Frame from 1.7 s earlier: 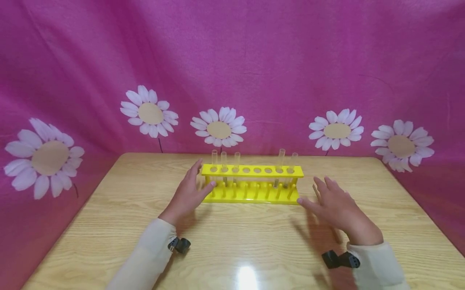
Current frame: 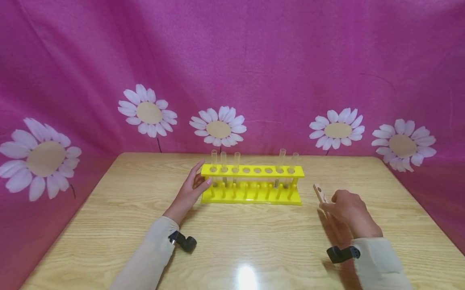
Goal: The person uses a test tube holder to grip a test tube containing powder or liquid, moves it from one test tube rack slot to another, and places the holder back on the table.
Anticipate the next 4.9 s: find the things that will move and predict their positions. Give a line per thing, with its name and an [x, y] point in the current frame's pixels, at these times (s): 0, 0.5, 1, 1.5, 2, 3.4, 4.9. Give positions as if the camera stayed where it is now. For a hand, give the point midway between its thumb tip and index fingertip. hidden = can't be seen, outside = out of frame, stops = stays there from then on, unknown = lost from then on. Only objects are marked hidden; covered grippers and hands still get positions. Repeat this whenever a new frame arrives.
wooden test tube holder clamp: [323, 197] [323, 198] [323, 198] [324, 199] [323, 192] [321, 159] [292, 160]
right hand: [327, 204] [326, 208] [326, 211] [327, 213] [328, 206] [327, 169] [298, 171]

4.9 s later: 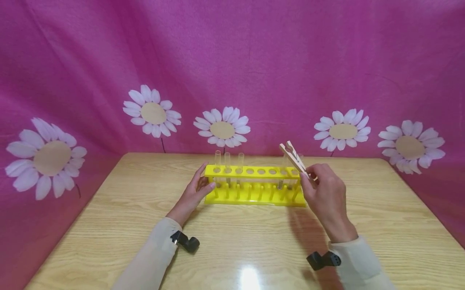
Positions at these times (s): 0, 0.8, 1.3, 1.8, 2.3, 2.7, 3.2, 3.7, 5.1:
wooden test tube holder clamp: [296, 161] [293, 167] [292, 171] [292, 172] [294, 174] [294, 174] [295, 172] [297, 168] [294, 162]
glass test tube with dark powder: [283, 170] [283, 170] [283, 170] [283, 170] [286, 171] [286, 171] [287, 168] [289, 164] [283, 152]
right hand: [303, 173] [300, 177] [300, 182] [301, 183] [303, 185] [303, 185] [305, 182] [306, 179] [301, 174]

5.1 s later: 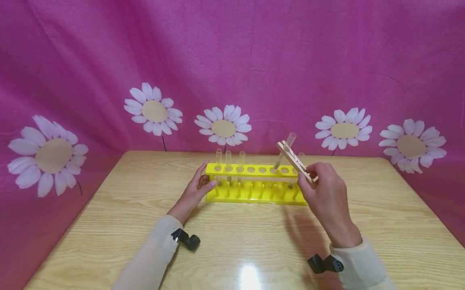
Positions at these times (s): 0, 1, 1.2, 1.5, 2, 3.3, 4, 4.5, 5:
wooden test tube holder clamp: [295, 160] [285, 169] [285, 170] [283, 171] [283, 173] [283, 174] [287, 166] [289, 162] [291, 159]
glass test tube with dark powder: [284, 151] [276, 163] [275, 165] [275, 166] stops
right hand: [302, 172] [293, 180] [292, 181] [292, 182] [291, 183] [290, 184] [293, 178] [295, 176] [299, 172]

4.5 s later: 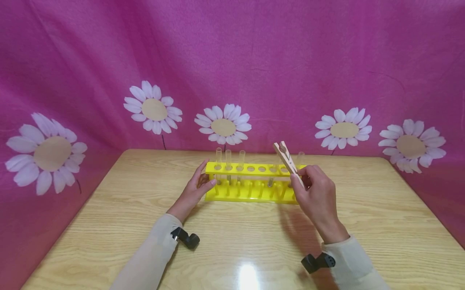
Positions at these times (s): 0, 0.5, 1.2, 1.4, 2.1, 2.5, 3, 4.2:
wooden test tube holder clamp: [289, 162] [291, 159] [314, 152] [318, 158] [328, 182] [324, 187] [321, 189] [315, 195]
right hand: [295, 175] [299, 171] [319, 165] [323, 166] [334, 189] [329, 193] [325, 195] [319, 208]

